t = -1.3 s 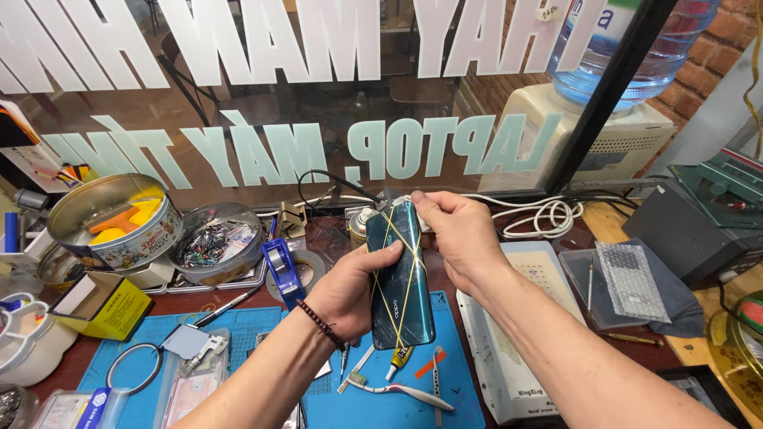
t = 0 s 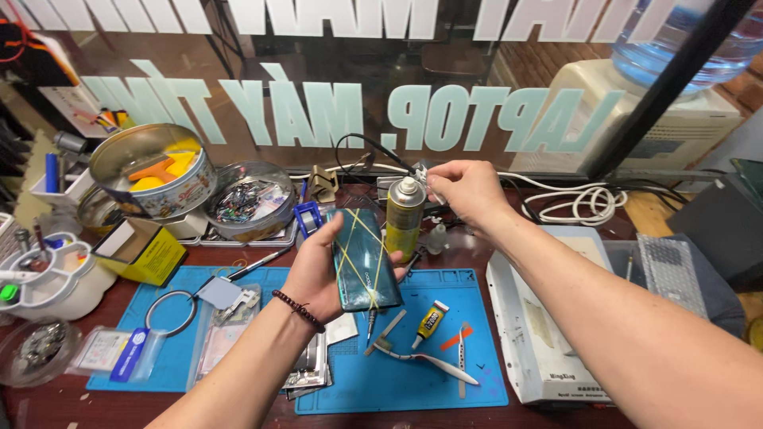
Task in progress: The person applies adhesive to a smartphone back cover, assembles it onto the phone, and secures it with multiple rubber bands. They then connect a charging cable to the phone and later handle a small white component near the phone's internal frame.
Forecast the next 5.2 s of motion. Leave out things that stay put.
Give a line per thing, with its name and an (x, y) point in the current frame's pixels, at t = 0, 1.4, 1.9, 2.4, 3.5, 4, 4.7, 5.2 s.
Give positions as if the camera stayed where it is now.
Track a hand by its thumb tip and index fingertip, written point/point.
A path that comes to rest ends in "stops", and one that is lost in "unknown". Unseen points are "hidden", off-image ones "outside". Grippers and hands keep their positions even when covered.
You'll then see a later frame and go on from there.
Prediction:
teal smartphone: (364, 260) (359, 253) (364, 220) (361, 215) (413, 225) (420, 227) (425, 229) (426, 230)
crumpled white wipe: (422, 175) (358, 206) (350, 239) (405, 209) hidden (472, 238) (474, 242) (477, 245)
left hand: (339, 215)/(376, 231) (365, 211)/(373, 229) (342, 199)/(384, 205) (337, 176)/(365, 179) (379, 193)/(397, 189) (388, 193)/(407, 190) (396, 194)/(412, 190) (395, 195)/(411, 194)
right hand: (429, 181)/(426, 178) (356, 198)/(357, 196) (371, 246)/(372, 239) (411, 232)/(411, 229) (438, 229)/(441, 203) (450, 230)/(454, 206) (453, 235)/(455, 210) (461, 227)/(458, 213)

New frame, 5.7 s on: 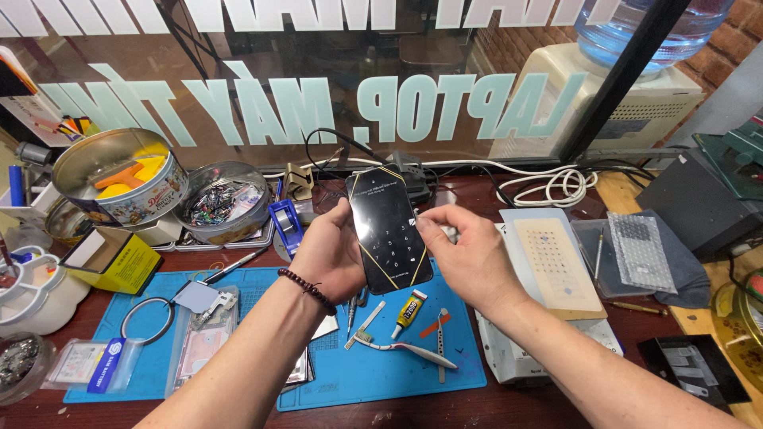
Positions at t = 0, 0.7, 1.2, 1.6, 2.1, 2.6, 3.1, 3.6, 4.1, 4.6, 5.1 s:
teal smartphone: (389, 229) (367, 212) (366, 211) (364, 211) (359, 209) (359, 208) (360, 210) (363, 212) (375, 215) (331, 237) (248, 258)
left hand: (346, 197)/(385, 197) (328, 183)/(370, 181) (327, 180)/(362, 177) (328, 177)/(361, 176) (321, 177)/(354, 176) (322, 177)/(354, 176) (322, 178)/(356, 176) (322, 179)/(359, 180) (343, 188)/(379, 191) (304, 220)/(332, 229) (235, 233)/(278, 234)
right hand: (421, 225)/(418, 227) (405, 249)/(387, 234) (395, 253)/(375, 232) (390, 247)/(366, 227) (378, 257)/(356, 242) (384, 256)/(363, 243) (386, 235)/(369, 215) (406, 213)/(404, 204) (413, 216)/(406, 201) (347, 244)/(343, 206) (243, 258)/(243, 228)

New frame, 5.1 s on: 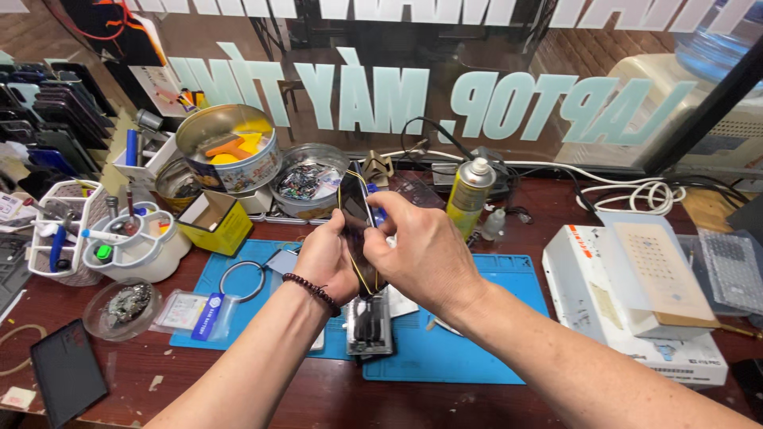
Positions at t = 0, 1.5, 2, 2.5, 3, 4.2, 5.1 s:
teal smartphone: (359, 232) (311, 279) (305, 278) (168, 272) (30, 252) outside outside
left hand: (336, 209)/(377, 214) (285, 222)/(316, 231) (274, 217)/(312, 228) (127, 210)/(169, 219) outside/(22, 200) outside outside
right hand: (374, 228)/(372, 201) (454, 269)/(455, 271) (350, 220)/(344, 237) (169, 208)/(182, 221) (34, 186)/(54, 200) outside outside

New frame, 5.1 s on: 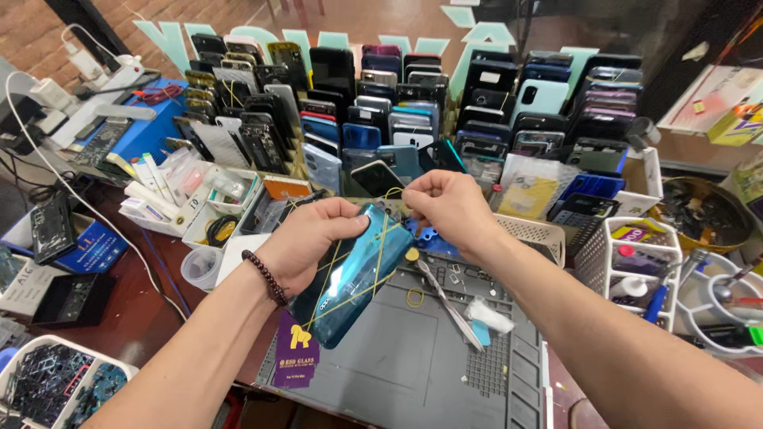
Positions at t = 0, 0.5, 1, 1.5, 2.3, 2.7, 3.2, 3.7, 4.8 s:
teal smartphone: (349, 276) (364, 263) (366, 244) (371, 229) (363, 228) (325, 244) (337, 213) (374, 225) (363, 230)
yellow rubber band: (395, 195) (395, 194) (404, 206) (376, 170) (351, 175) (316, 198) (299, 168) (295, 227) (304, 268)
yellow rubber band: hidden hidden hidden hidden (408, 296) (421, 297) (411, 265) (391, 203) (397, 170)
left hand: (365, 219)/(368, 221) (383, 198)/(391, 196) (383, 168)/(409, 178) (383, 173)/(395, 178) (372, 205)/(382, 208) (327, 229)/(335, 225) (323, 194)/(337, 194) (354, 155)/(368, 167) (371, 169)/(392, 170)
right hand: (409, 198)/(410, 201) (451, 170)/(445, 181) (487, 199)/(462, 194) (423, 203)/(425, 166) (397, 181)/(391, 168) (427, 297)/(426, 291) (412, 231)/(411, 235) (427, 205)/(426, 204) (485, 171)/(488, 195)

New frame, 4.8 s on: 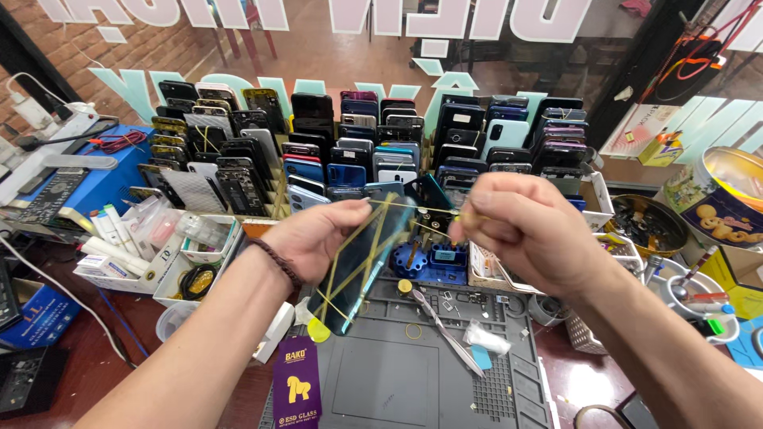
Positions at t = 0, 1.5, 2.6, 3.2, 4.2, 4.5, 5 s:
teal smartphone: (362, 265) (407, 256) (340, 281) (304, 292) (305, 307) (315, 300) (231, 269)
yellow rubber band: (334, 309) (409, 307) (353, 319) (323, 328) (334, 339) (338, 340) (255, 300)
yellow rubber band: (420, 209) (400, 203) (323, 240) (275, 248) (283, 262) (291, 252) hidden
yellow rubber band: (414, 331) (414, 331) (414, 331) hidden hidden hidden (208, 207)
left hand: (367, 206)/(386, 205) (375, 201)/(394, 191) (332, 228)/(334, 221) (286, 240)/(295, 240) (275, 255)/(283, 256) (290, 249)/(299, 244) (200, 213)/(215, 209)
right hand: (483, 203)/(487, 224) (427, 202)/(421, 185) (389, 250)/(388, 250) (409, 315)/(412, 314) (414, 338)/(413, 334) (358, 250)/(363, 258) (228, 203)/(228, 205)

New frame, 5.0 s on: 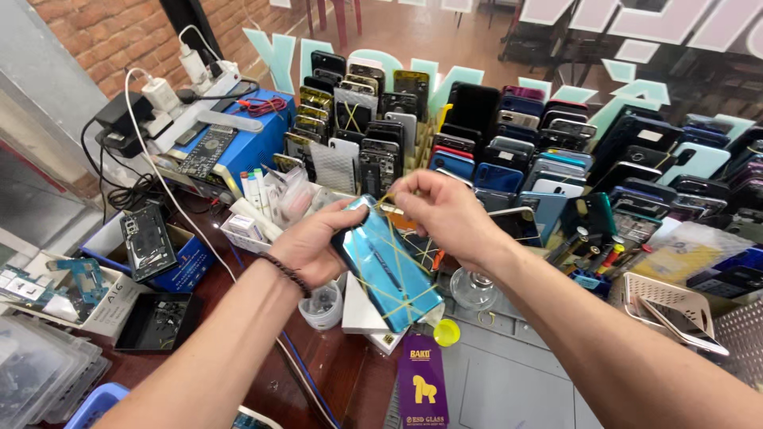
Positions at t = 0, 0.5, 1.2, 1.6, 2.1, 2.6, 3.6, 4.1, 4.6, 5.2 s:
teal smartphone: (386, 265) (360, 257) (347, 220) (257, 240) (240, 270) (242, 272) (461, 289) (489, 315) (531, 341) (561, 351)
yellow rubber band: (409, 303) (387, 292) (379, 231) (293, 243) (277, 280) (278, 285) (486, 325) (514, 351) (545, 392) (571, 402)
yellow rubber band: hidden hidden (310, 196) (257, 220) (196, 248) (274, 247) (440, 246) (468, 269) (528, 288) (510, 250)
yellow rubber band: (386, 200) (342, 190) (410, 236) hidden hidden hidden hidden hidden hidden hidden
bunch of yellow rubber bands: hidden hidden hidden hidden hidden (314, 251) (536, 368) (543, 368) stops
yellow rubber band: hidden hidden hidden hidden hidden hidden hidden (535, 359) (556, 336) (596, 292)
left hand: (367, 202)/(376, 199) (333, 195)/(345, 191) (301, 176)/(315, 176) (201, 202)/(217, 200) (185, 238)/(192, 235) (189, 238)/(195, 235) (441, 231)/(448, 233) (468, 259)/(472, 261) (532, 282)/(533, 267) (568, 279)/(577, 282)
right hand: (398, 197)/(395, 199) (354, 185)/(352, 189) (419, 221)/(417, 229) (352, 243)/(353, 238) (333, 255)/(334, 258) (322, 256)/(325, 251) (537, 369)/(542, 366) (542, 363)/(540, 358) (588, 315)/(581, 314) (608, 290)/(601, 294)

